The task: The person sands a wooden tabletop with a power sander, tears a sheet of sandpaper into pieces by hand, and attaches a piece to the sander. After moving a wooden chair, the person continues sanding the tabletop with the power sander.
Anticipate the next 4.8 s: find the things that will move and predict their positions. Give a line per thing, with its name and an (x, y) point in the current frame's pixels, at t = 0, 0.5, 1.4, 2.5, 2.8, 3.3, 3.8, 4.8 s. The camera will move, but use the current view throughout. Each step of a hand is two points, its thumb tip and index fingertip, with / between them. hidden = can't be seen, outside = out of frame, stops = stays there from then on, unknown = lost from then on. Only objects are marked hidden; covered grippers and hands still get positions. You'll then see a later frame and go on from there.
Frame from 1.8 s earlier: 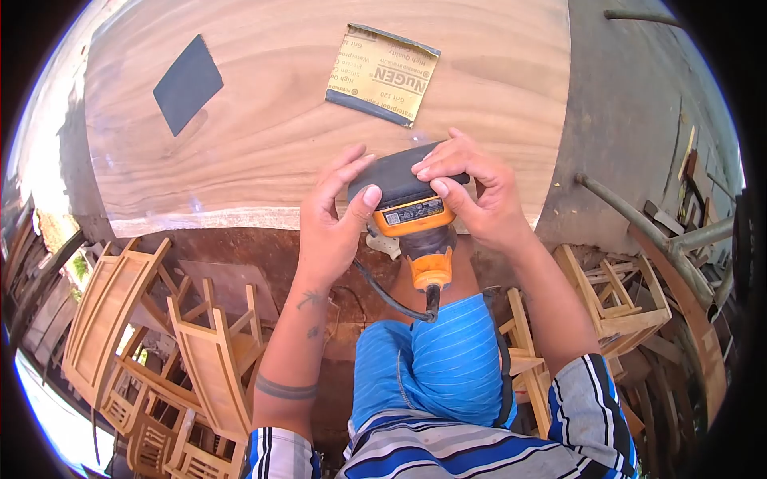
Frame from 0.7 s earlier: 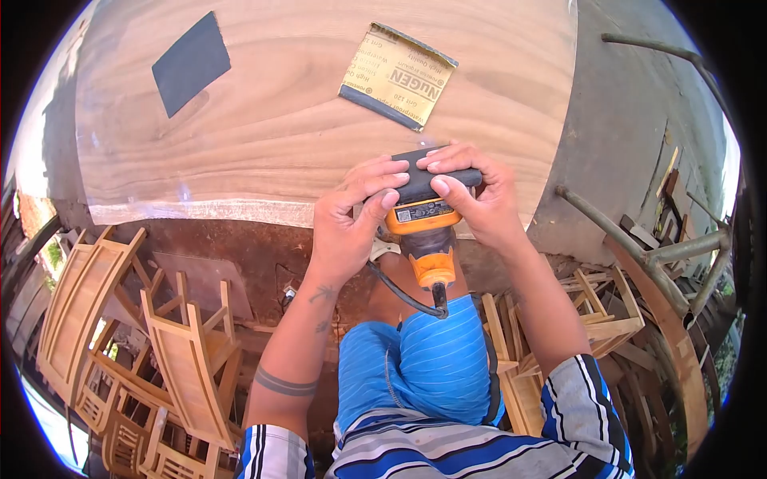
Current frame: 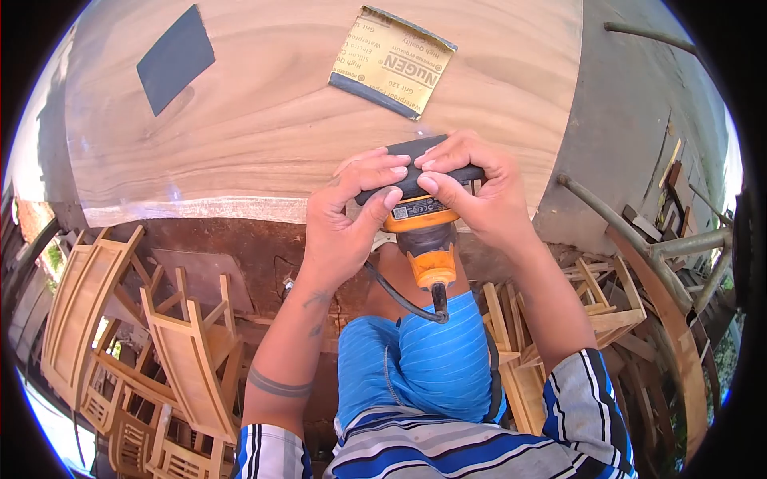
orange and black power sander: (423, 218) (423, 219) (420, 218) (422, 216) (422, 214) (423, 209) (433, 192) (254, 158)
left hand: (397, 197)/(401, 177) (383, 196)/(390, 181) (371, 224)/(411, 191) (358, 217)/(406, 186) (360, 212)/(406, 188) (243, 239)/(206, 213) (381, 237)/(427, 224) (220, 197)/(170, 182)
right hand: (426, 185)/(430, 177) (423, 181)/(430, 174) (454, 202)/(433, 172) (473, 198)/(432, 173) (470, 195)/(434, 174) (454, 203)/(423, 125) (401, 195)/(389, 160) (440, 99)/(449, 70)

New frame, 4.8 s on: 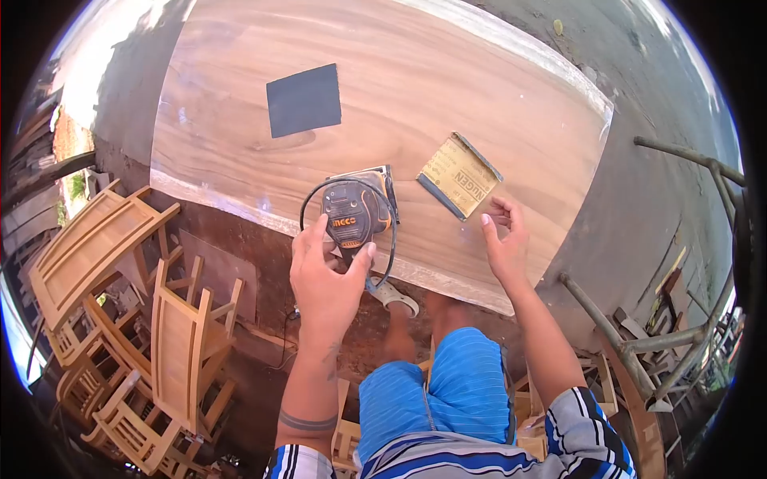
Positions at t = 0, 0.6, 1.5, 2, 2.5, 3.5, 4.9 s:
dark gray sandpaper piece: (304, 101) (306, 102) (226, 166) (302, 460) (288, 472) (213, 459) hidden
yellow-backed printed sandpaper piece: (459, 176) (474, 168) (485, 254) (290, 469) (273, 471) hidden hidden
left hand: (353, 240)/(317, 214) (301, 116)/(266, 125) (238, 193)/(225, 175) outside/(260, 459) outside/(283, 470) (217, 462)/(218, 461) unknown
right hand: (483, 216)/(494, 197) (506, 184)/(509, 188) (528, 282)/(528, 274) outside/(299, 468) outside/(281, 477) (217, 411)/(218, 410) unknown

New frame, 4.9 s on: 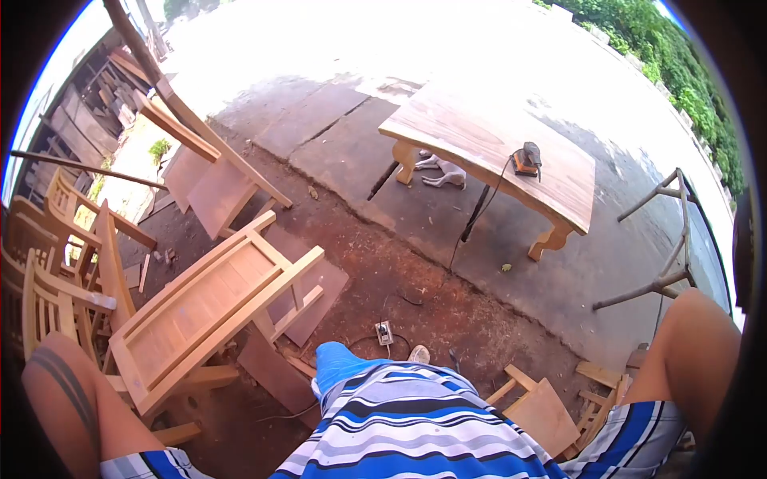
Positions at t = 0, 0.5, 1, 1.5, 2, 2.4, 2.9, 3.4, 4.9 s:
orange and black power sander: (527, 160) (527, 160) (529, 161) (530, 164) (474, 158) (503, 149) (463, 172) (437, 167) (423, 102)

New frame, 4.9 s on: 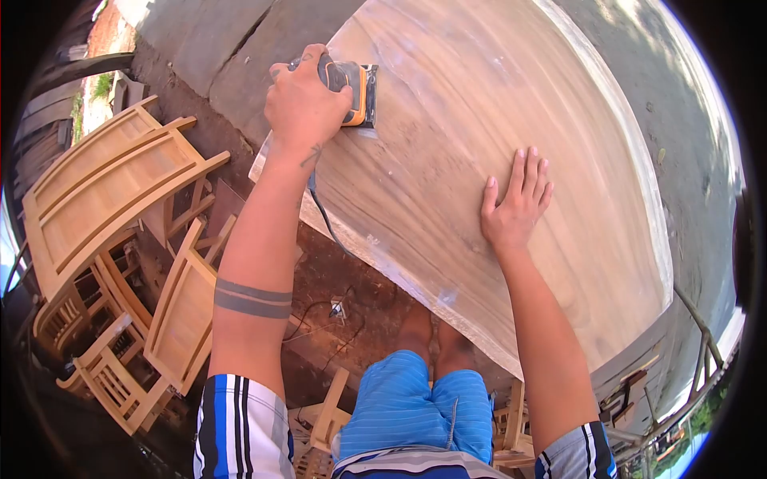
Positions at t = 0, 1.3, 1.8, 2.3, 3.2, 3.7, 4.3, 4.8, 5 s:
orange and black power sander: (343, 92) (329, 85) (338, 73) (360, 117) (304, 64) (321, 33) (332, 27) (380, 10) (381, 42)
left hand: (344, 95)/(321, 59) (328, 89)/(301, 57) (339, 75)/(307, 44) (364, 126)/(343, 84) (299, 66)/(275, 38) (315, 32)/(297, 4) (326, 25)/outside (374, 6)/outside (375, 46)/(373, 7)

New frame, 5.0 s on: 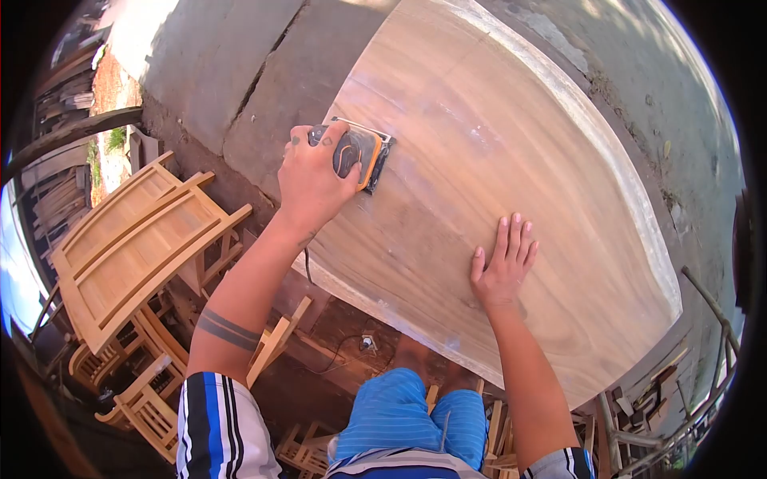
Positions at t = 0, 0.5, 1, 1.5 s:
orange and black power sander: (356, 154) (380, 123) (370, 79) (353, 72)
left hand: (352, 158)/(342, 119) (376, 124)/(362, 84) (367, 73)/(340, 42) (349, 59)/(316, 35)

